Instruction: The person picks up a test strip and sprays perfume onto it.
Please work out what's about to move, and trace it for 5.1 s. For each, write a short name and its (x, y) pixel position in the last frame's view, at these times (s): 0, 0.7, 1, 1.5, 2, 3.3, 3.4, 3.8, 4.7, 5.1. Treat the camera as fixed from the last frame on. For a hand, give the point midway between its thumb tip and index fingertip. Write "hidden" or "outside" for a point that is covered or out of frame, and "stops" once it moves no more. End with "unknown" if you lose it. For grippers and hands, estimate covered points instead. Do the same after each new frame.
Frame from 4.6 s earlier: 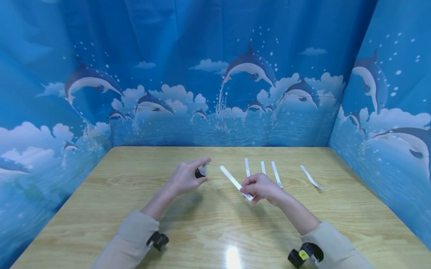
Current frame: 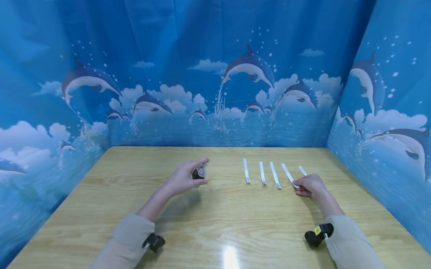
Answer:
right hand: (293, 185) (299, 185) (300, 183) (292, 175) (282, 175) (278, 185) (278, 184) (279, 184) (279, 180) (279, 179)

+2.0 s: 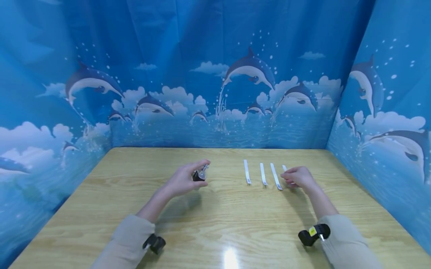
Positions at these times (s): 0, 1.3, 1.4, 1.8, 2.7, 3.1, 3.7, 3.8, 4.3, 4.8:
white paper test strip: (275, 176) (274, 175) (275, 174) (278, 176) (274, 173) (277, 170) (277, 168) (277, 168) (270, 168) (262, 169)
right hand: (283, 176) (279, 186) (279, 185) (280, 185) (280, 181) (279, 180) (278, 176) (277, 176) (270, 176) (263, 176)

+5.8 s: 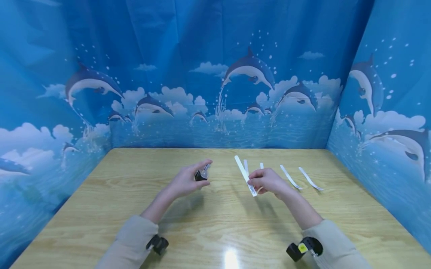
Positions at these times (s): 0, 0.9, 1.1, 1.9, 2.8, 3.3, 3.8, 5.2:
white paper test strip: (245, 176) (235, 184) (233, 184) (233, 185) (233, 185) (233, 185) (233, 185) (239, 183)
right hand: (248, 182) (237, 190) stops

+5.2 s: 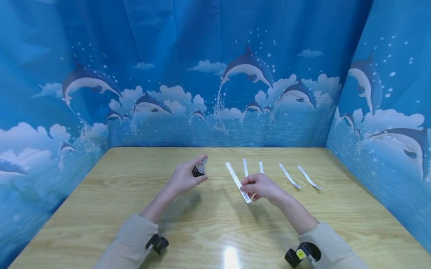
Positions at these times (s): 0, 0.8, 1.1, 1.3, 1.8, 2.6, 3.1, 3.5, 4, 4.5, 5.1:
white paper test strip: (238, 182) (257, 178) (263, 175) (266, 173) (270, 170) stops
right hand: (241, 189) (258, 184) (263, 181) (267, 179) (271, 175) (273, 179) (273, 180) (274, 179) (274, 178) (277, 177) (270, 175)

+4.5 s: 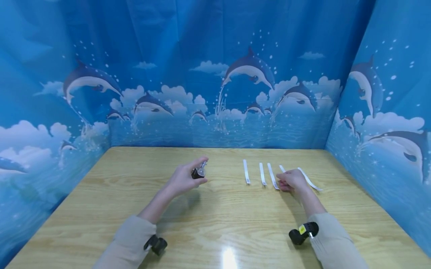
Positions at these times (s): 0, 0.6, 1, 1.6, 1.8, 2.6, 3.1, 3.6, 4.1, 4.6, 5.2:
white paper test strip: (272, 176) (272, 176) (272, 176) (276, 166) (278, 166) (282, 166) (271, 167) (274, 171) stops
white paper test strip: (262, 174) (262, 174) (262, 174) (262, 174) (262, 174) (259, 174) (261, 175) (264, 172) (264, 169) (257, 170) (244, 174)
right hand: (277, 178) (270, 176) (266, 176) (263, 179) (263, 180) (264, 182) (266, 183) (268, 178) (268, 177) (260, 177) (247, 182)

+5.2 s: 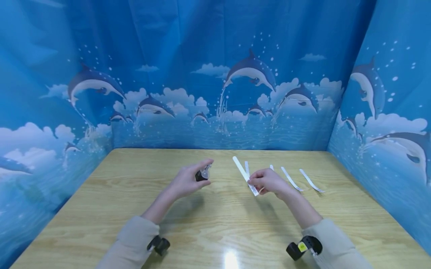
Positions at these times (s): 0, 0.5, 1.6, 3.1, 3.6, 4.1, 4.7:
white paper test strip: (245, 176) (237, 183) (230, 185) stops
right hand: (248, 184) (240, 190) (233, 193) stops

